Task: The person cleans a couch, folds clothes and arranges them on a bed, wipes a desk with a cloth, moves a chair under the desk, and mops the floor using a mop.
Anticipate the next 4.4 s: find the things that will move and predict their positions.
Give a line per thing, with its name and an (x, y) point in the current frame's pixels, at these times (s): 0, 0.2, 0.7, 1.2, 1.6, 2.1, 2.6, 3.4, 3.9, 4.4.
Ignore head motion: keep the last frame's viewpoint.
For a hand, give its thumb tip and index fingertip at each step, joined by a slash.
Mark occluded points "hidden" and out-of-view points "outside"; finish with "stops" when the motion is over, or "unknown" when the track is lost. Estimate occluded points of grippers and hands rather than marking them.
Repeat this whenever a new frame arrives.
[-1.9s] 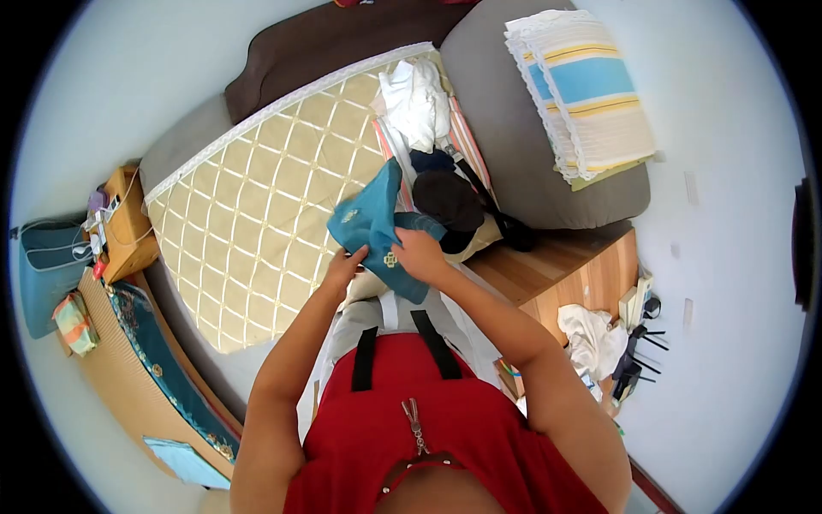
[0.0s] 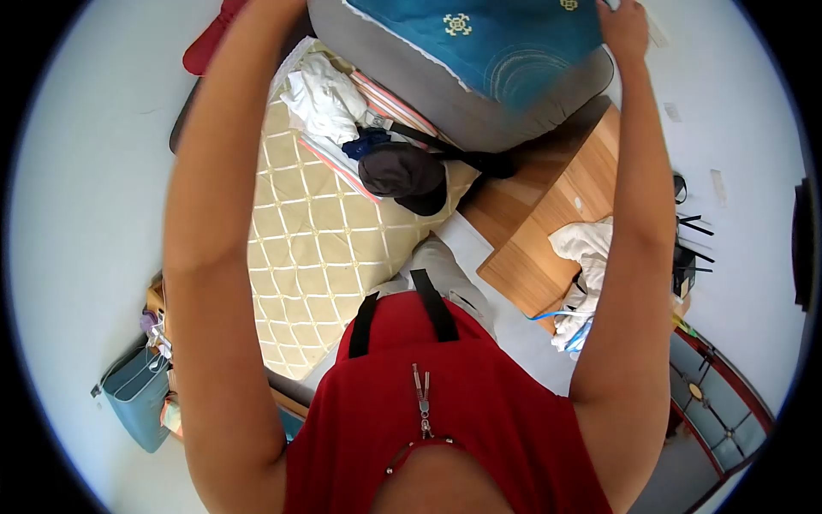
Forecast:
teal patterned cloth: hidden (484, 39) (442, 12) stops
white and beige garment: (324, 99) (324, 99) (324, 99) (324, 98) (325, 95) (330, 144) (302, 215) (281, 247) (264, 237) (326, 235)

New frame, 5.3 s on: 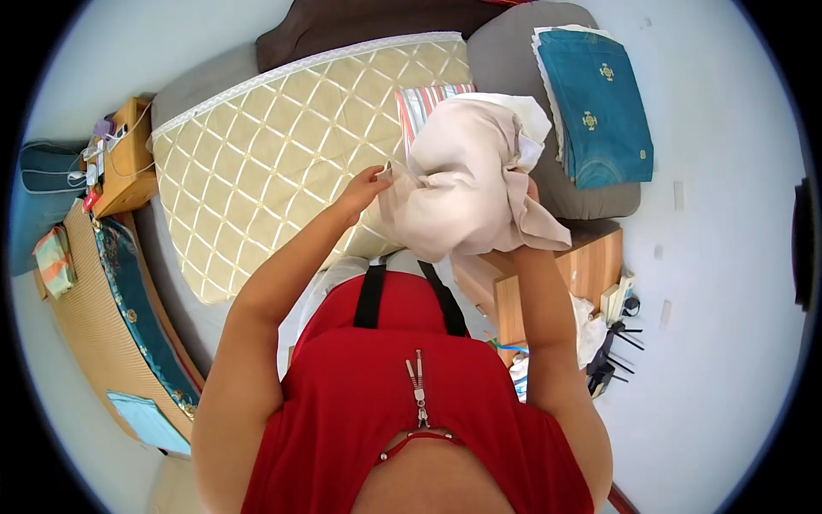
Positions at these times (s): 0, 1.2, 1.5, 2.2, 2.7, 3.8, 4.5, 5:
white and beige garment: (469, 177) (434, 148) (389, 160) (431, 172) (448, 210) (420, 188) (604, 142) (604, 142)
left hand: (392, 181)/(382, 168) (375, 149)/(383, 153) (394, 165)/(404, 158) (428, 199)/(424, 171) (420, 198)/(424, 140) (409, 137)/(411, 130) (483, 149)/(484, 135) (383, 231)/(379, 226)
right hand: (509, 186)/(496, 170) (485, 186)/(476, 171) (409, 216)/(410, 175) (455, 189)/(460, 164) (482, 243)/(465, 228) (477, 197)/(482, 173) (544, 176)/(540, 175) (469, 189)/(486, 177)

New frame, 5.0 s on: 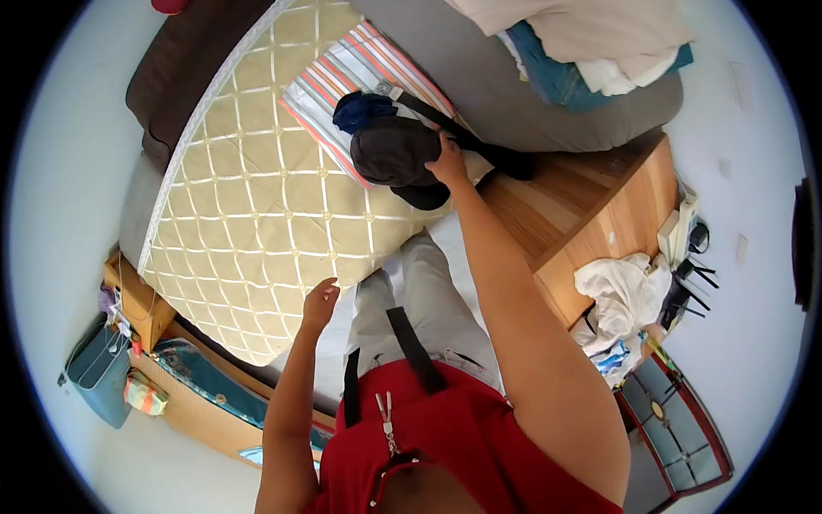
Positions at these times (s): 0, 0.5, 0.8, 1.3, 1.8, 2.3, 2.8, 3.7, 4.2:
dark cap: (398, 157) (399, 167) (406, 169) (390, 182) (354, 219) (344, 128) outside stops
navy socks: (361, 111) (361, 111) (361, 111) (361, 111) (361, 111) (361, 111) (361, 111) (351, 116) (339, 237)
left hand: (337, 289)/(334, 280) (346, 281)/(345, 272) (343, 278)/(342, 268) (349, 272)/(349, 262) (345, 278)/(344, 268) (321, 280)/(319, 267) (333, 274)/(332, 262) (347, 266)/(346, 259) (322, 239)/(331, 227)
right hand: (425, 164)/(444, 133) (423, 177)/(439, 150) (423, 176)/(451, 150) (404, 181)/(432, 168) (361, 219)/(371, 201) (447, 159)/(440, 73) (572, 35)/(595, 43) (354, 145)/(352, 137) (344, 239)/(336, 220)

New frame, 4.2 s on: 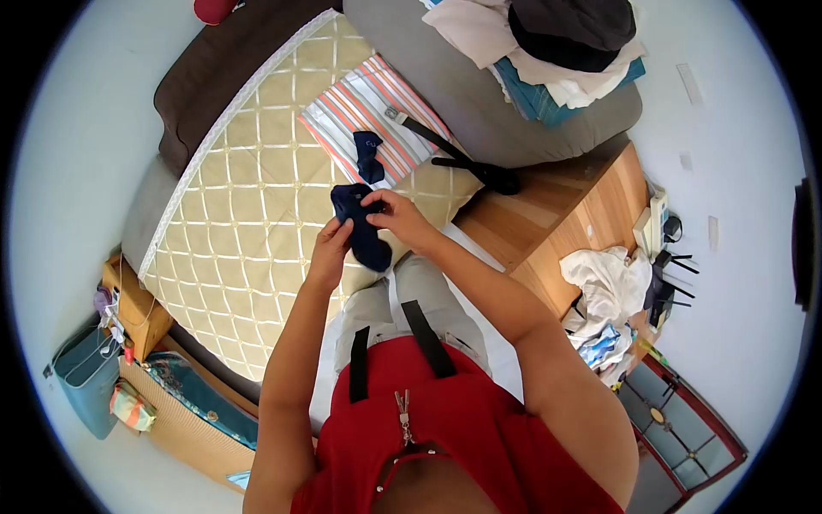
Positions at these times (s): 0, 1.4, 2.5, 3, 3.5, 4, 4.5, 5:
navy socks: (361, 224) (350, 163) (345, 272) (351, 274) (350, 274) (373, 268) (382, 267) (418, 235)
left hand: (349, 221)/(356, 213) (345, 216)/(350, 214) (341, 284)/(336, 275) (360, 298)/(340, 276) (337, 282)/(332, 270) (330, 276)/(336, 272) (346, 219)/(361, 216) (382, 200)/(399, 191)
right hand: (369, 220)/(363, 204) (358, 176)/(357, 169) (378, 269)/(364, 269) (374, 280)/(369, 259) (364, 297)/(363, 282) (393, 259)/(394, 251) (416, 265)/(398, 261) (452, 253)/(449, 207)

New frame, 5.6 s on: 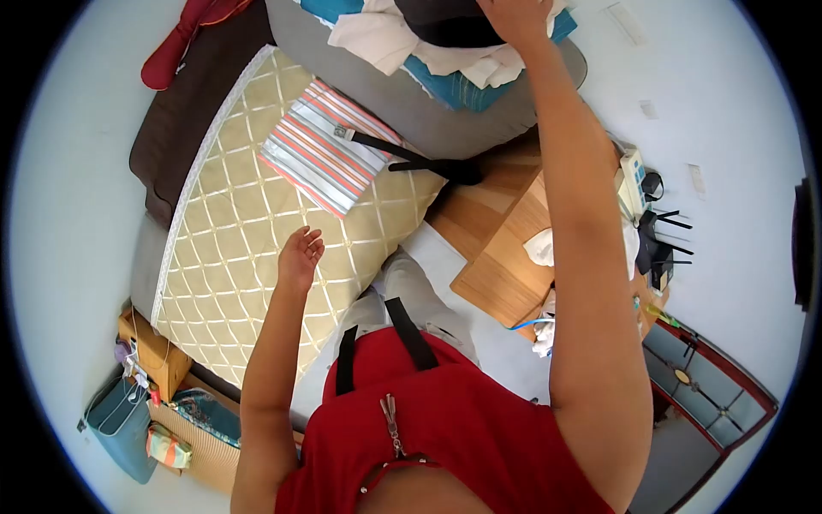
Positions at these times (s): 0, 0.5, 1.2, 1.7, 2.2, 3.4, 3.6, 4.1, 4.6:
black belt: (430, 163) (416, 157) (402, 189) (349, 241) (324, 294) (271, 320) (277, 312) (534, 198) (586, 179)
left hand: (300, 231)/(307, 227) (316, 247)/(322, 246) (335, 251)/(340, 249) (342, 250)/(331, 230) (245, 295)/(247, 274) (200, 405)/(167, 386) (159, 385)/(125, 353) (418, 286)/(412, 251) (403, 274)/(400, 263)
right hand: outside (420, 155)/(414, 144) (387, 182)/(390, 173) (310, 223)/(311, 218) (365, 157)/(359, 156) (317, 366)/(310, 342) (349, 347)/(350, 330) (539, 241)/(551, 231) (564, 231)/(595, 226)

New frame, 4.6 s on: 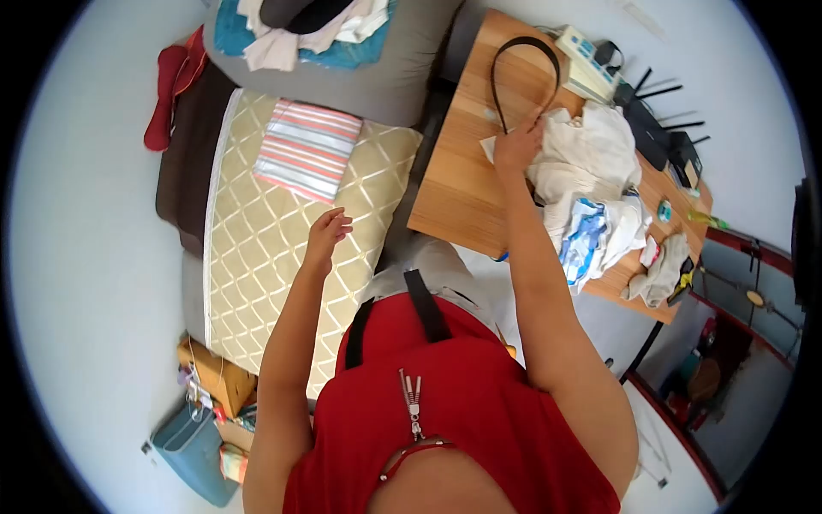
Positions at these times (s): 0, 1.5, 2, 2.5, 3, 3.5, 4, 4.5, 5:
black belt: (524, 77) (507, 68) stops
white printed T-shirt bundle: (598, 236) (598, 236) (611, 250) (624, 262) (603, 209) (589, 191) (625, 211) (659, 214) (600, 193)
left hand: (340, 217)/(343, 211) (363, 220)/(363, 214) (590, 261)/(594, 219) (619, 274)/(625, 258) (565, 213)/(559, 194) (547, 216)/(540, 212) (602, 239)/(591, 224) (627, 246)/(621, 222) (584, 233)/(575, 226)
right hand: (510, 132)/(540, 112) (514, 263)/(527, 243) (575, 332)/(589, 320) (591, 312)/(593, 300) (614, 242)/(619, 223) (608, 225)/(614, 209) (629, 258)/(628, 246) (673, 244)/(673, 221) (657, 278)/(665, 269)

